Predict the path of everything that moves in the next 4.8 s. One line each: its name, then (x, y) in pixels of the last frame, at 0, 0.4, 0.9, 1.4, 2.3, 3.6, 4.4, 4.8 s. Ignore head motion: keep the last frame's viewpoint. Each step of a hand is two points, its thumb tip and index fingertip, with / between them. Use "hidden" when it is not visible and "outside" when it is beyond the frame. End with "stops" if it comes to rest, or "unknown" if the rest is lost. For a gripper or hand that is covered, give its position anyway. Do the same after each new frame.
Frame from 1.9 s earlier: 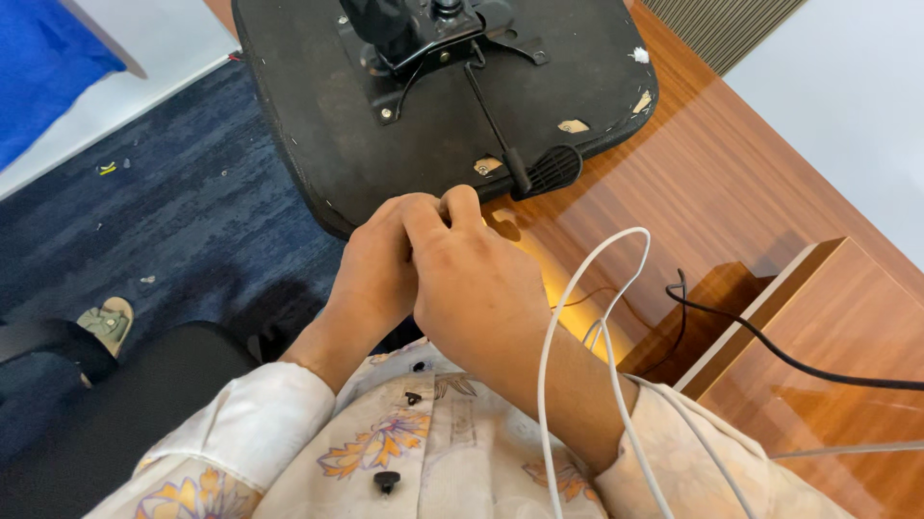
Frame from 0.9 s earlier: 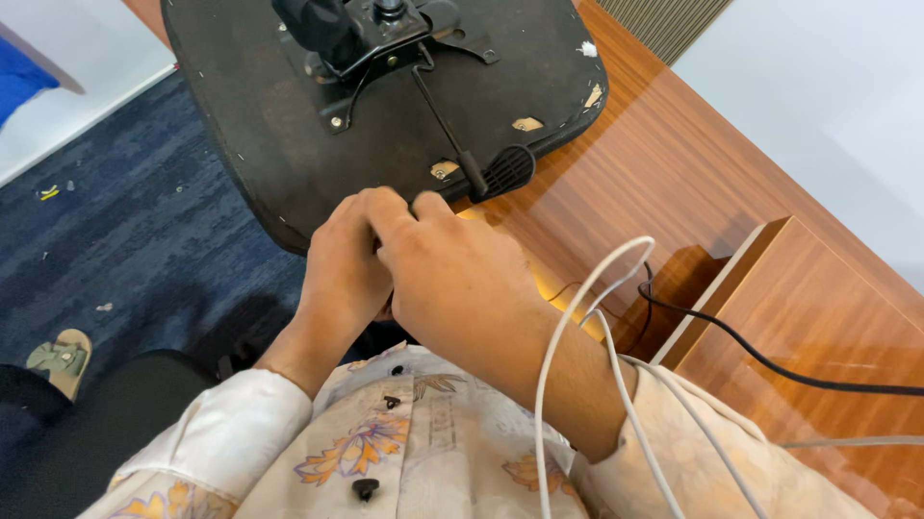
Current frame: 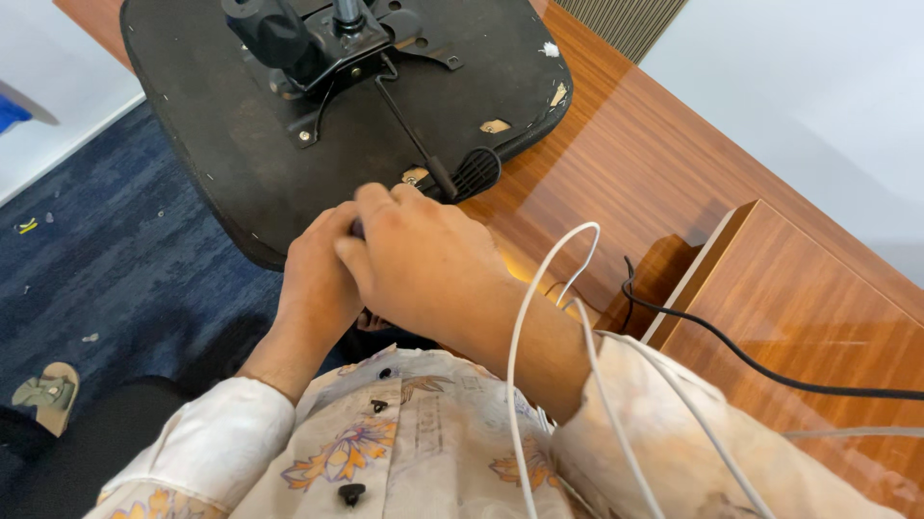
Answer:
small black caster wheel: (357, 229) (356, 234) (355, 221) (363, 224) (377, 229) (375, 226) (355, 238) (356, 243)
right hand: (345, 248)/(374, 223) (335, 236)/(380, 233) (334, 227)/(376, 218) (338, 233)/(383, 228) (383, 309)/(365, 244) (363, 241)/(406, 237) (381, 263)/(375, 222) (367, 258)/(369, 223)

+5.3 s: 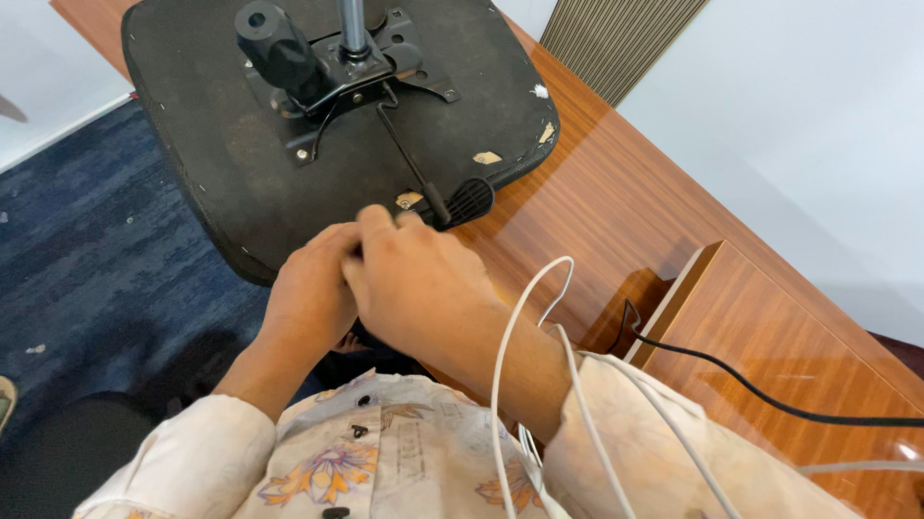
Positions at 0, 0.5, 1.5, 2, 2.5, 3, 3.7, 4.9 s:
right hand: (345, 262)/(375, 241) (341, 257)/(377, 248) (366, 240)/(397, 245) (346, 260)/(375, 249) (344, 266)/(374, 246) (341, 271)/(377, 252) (348, 246)/(382, 240) (342, 281)/(356, 250)

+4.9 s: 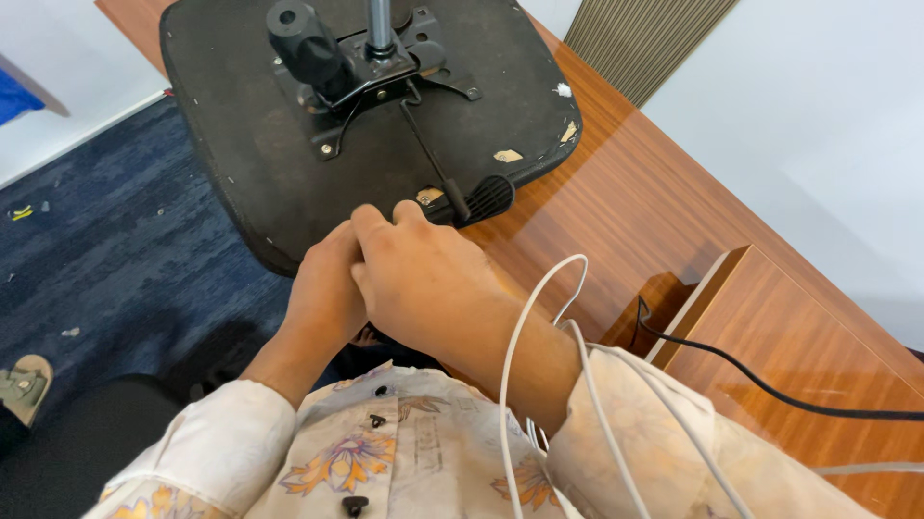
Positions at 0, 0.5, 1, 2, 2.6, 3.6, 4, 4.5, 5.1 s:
small black caster wheel: hidden hidden (327, 288) (360, 242) (355, 238) hidden hidden hidden (368, 243)
left hand: (381, 257)/(379, 247) (374, 273)/(373, 241) (359, 285)/(361, 242) (366, 273)/(372, 224) (385, 244)/(385, 221) (388, 240)/(377, 223) (385, 244)/(378, 230) (385, 245)/(374, 230) (392, 250)/(386, 227)
right hand: (362, 273)/(376, 243) (342, 291)/(346, 255) (330, 315)/(326, 252) (354, 261)/(358, 222) (373, 244)/(381, 226) (342, 221)/(378, 211) (348, 238)/(386, 230) (348, 240)/(381, 229) (363, 260)/(393, 236)

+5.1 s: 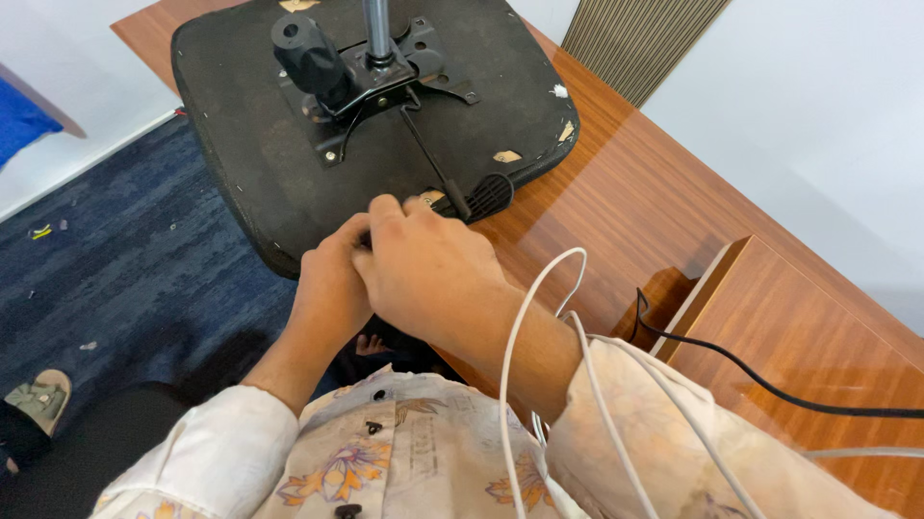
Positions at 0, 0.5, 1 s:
left hand: (390, 247)/(384, 224) (387, 247)/(390, 218) (395, 253)/(405, 220)
right hand: (359, 258)/(389, 233) (369, 262)/(379, 231) (378, 259)/(394, 230)

